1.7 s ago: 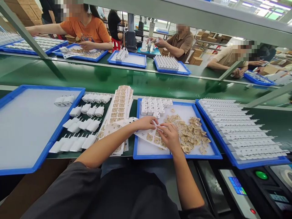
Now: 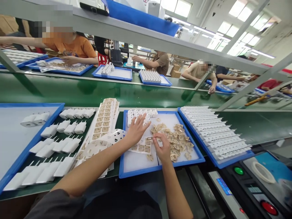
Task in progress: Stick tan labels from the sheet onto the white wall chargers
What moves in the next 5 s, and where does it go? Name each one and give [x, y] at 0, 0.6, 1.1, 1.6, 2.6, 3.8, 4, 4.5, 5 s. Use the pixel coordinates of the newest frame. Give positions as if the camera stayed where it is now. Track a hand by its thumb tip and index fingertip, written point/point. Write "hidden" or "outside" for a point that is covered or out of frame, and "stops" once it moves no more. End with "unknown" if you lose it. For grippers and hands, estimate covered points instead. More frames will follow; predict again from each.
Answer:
white wall charger: [142, 128] [141, 136] [124, 151] [126, 153] [122, 157] [120, 156] [119, 155] [120, 154] [120, 157]
tan label: [149, 139] [151, 138] [136, 156] [127, 164] [126, 158] [124, 156] [122, 157] stops
left hand: [141, 129]/[149, 124] [142, 141]/[142, 134] [127, 157]/[123, 147] [128, 160]/[128, 145] [127, 166]/[126, 151] [126, 164]/[123, 153] [127, 162]/[123, 153] [126, 160]/[124, 157] [126, 165]/[122, 154]
right hand: [155, 138]/[153, 138] [157, 138]/[155, 138] [143, 152]/[143, 152] [131, 158]/[132, 158] [132, 153]/[132, 153] [131, 151]/[132, 148] [129, 152]/[129, 148] [127, 153]/[128, 152] [128, 158]/[126, 158]

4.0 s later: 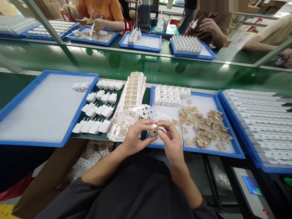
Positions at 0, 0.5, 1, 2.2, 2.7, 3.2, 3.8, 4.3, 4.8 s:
white sheet of tan labels: [154, 114] [154, 114] [154, 114] [156, 117] [157, 112] [152, 109] [157, 114] [151, 111] [151, 111]
white wall charger: [153, 130] [154, 129] [154, 132] hidden [65, 111] stops
tan label: hidden hidden hidden hidden hidden [162, 124] [170, 120] [166, 123] [166, 125]
left hand: [156, 138]/[155, 129] [156, 136]/[157, 132] [156, 139]/[154, 129] [85, 108]/[78, 103] [155, 121]/[156, 112] [161, 123]/[160, 115] [158, 126]/[156, 114] [162, 105]/[162, 96] [164, 109]/[166, 98]
right hand: [160, 129]/[160, 126] [158, 130]/[159, 129] [159, 135]/[158, 134] [170, 121]/[169, 116] [171, 117]/[171, 115] [165, 120]/[161, 119] [176, 120]/[174, 121] [171, 123]/[169, 125] [172, 124]/[169, 125]

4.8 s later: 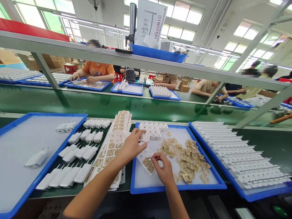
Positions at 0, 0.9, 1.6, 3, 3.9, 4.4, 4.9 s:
white sheet of tan labels: [144, 158] [144, 158] [144, 158] [144, 158] [144, 158] [144, 158] [141, 152]
white wall charger: [145, 137] [134, 166] [133, 168] [131, 168] [124, 160] [32, 159] [40, 158]
tan label: [149, 159] [138, 183] [135, 169] [134, 172] [149, 163] hidden hidden
left hand: [146, 143]/[147, 133] [135, 175]/[135, 159] [135, 175]/[135, 161] [133, 171]/[133, 168] [128, 166]/[124, 155] [42, 159]/[24, 159] [68, 150]/[58, 147]
right hand: [154, 158]/[152, 159] [143, 176]/[144, 176] [141, 165]/[142, 164] [137, 165]/[135, 163] [153, 162]/[154, 160] [153, 154]/[153, 150] [151, 159]/[150, 156]

